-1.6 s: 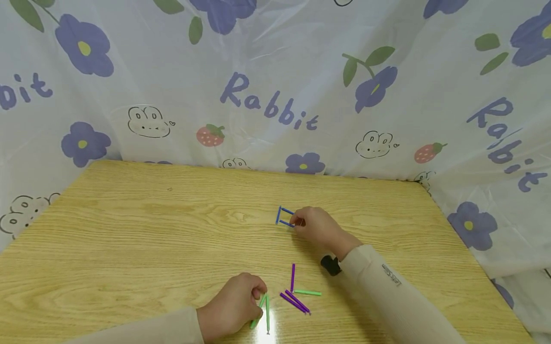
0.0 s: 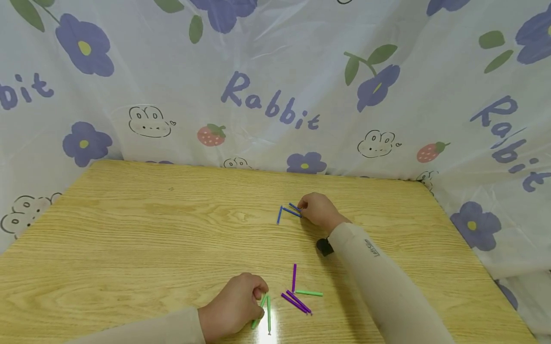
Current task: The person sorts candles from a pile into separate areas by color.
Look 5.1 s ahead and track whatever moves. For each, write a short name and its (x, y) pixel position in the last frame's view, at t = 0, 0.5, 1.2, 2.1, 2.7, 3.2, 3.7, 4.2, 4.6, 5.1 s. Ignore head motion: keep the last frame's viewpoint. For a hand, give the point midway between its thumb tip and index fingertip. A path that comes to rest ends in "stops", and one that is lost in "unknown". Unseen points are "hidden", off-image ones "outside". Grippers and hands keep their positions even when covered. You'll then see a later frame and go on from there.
right hand: (292, 210) (289, 210) (289, 211) (288, 209) (289, 214) (286, 224) (285, 239) (287, 253) (288, 264) (294, 278)

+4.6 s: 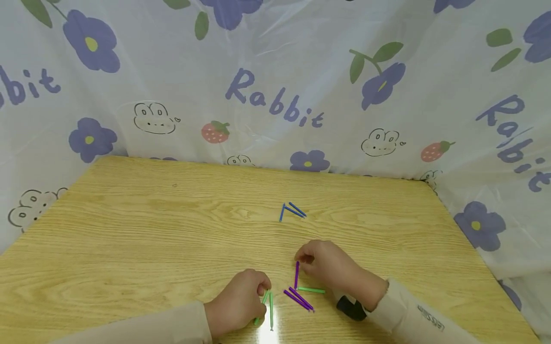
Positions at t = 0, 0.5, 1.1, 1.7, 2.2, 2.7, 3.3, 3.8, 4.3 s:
green candle: (262, 307) (262, 307) (263, 306) (261, 304) (257, 287) (246, 265) (235, 246) (228, 241) (226, 239)
left hand: (260, 299) (260, 300) (260, 300) (259, 295) (254, 276) (242, 253) (230, 236) (225, 231) (223, 229)
right hand: (291, 261) (297, 276) (302, 285) stops

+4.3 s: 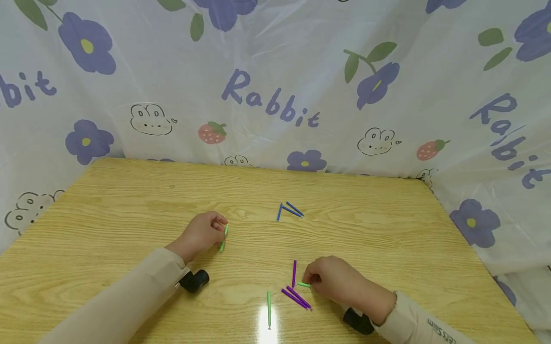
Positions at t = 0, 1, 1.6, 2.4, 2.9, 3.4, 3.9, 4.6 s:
left hand: (220, 229) (219, 228) (221, 228) (222, 229) (222, 230) (219, 227) (222, 227) (239, 238)

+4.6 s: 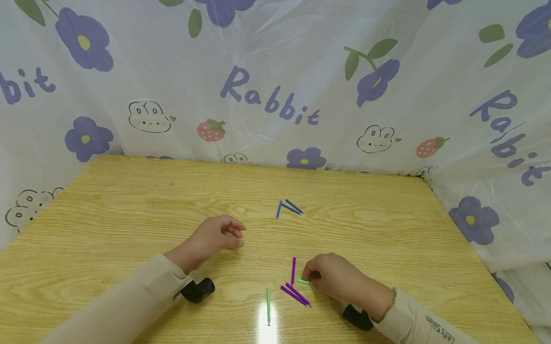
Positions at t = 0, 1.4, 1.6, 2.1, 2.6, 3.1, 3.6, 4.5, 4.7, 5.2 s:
left hand: (238, 235) (265, 277) (267, 284) (266, 290) (266, 295) (263, 301) stops

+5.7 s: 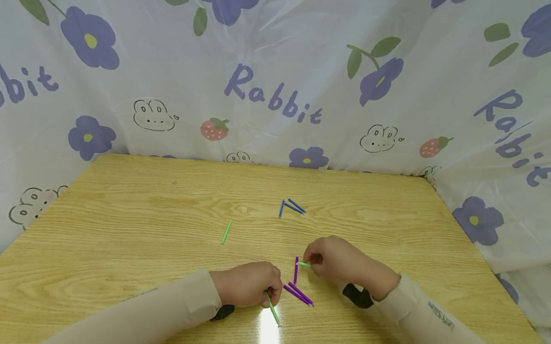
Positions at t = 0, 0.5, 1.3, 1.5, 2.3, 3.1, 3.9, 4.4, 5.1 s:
green candle: (310, 266) (299, 249) (275, 232) (270, 231) (248, 225) (235, 230) (230, 235) stops
right hand: (302, 262) (291, 247) (268, 232) (263, 231) (243, 226) (230, 230) (226, 234) (226, 234) (230, 225)

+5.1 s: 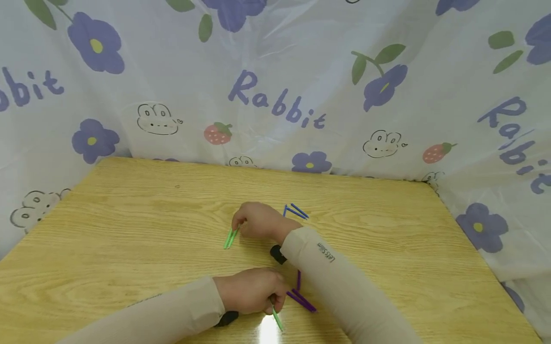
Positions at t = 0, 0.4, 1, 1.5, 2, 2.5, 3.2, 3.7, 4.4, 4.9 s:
green candle: (275, 314) (275, 314) (275, 314) (275, 314) (275, 314) (275, 314) (273, 313) (274, 309) (260, 277) (246, 251)
left hand: (265, 308) (265, 309) (266, 309) (265, 308) (265, 308) (266, 309) (263, 307) (262, 303) (250, 274) (237, 250)
right hand: (233, 229) (239, 220) (254, 226) (272, 244) (286, 261) (292, 268) stops

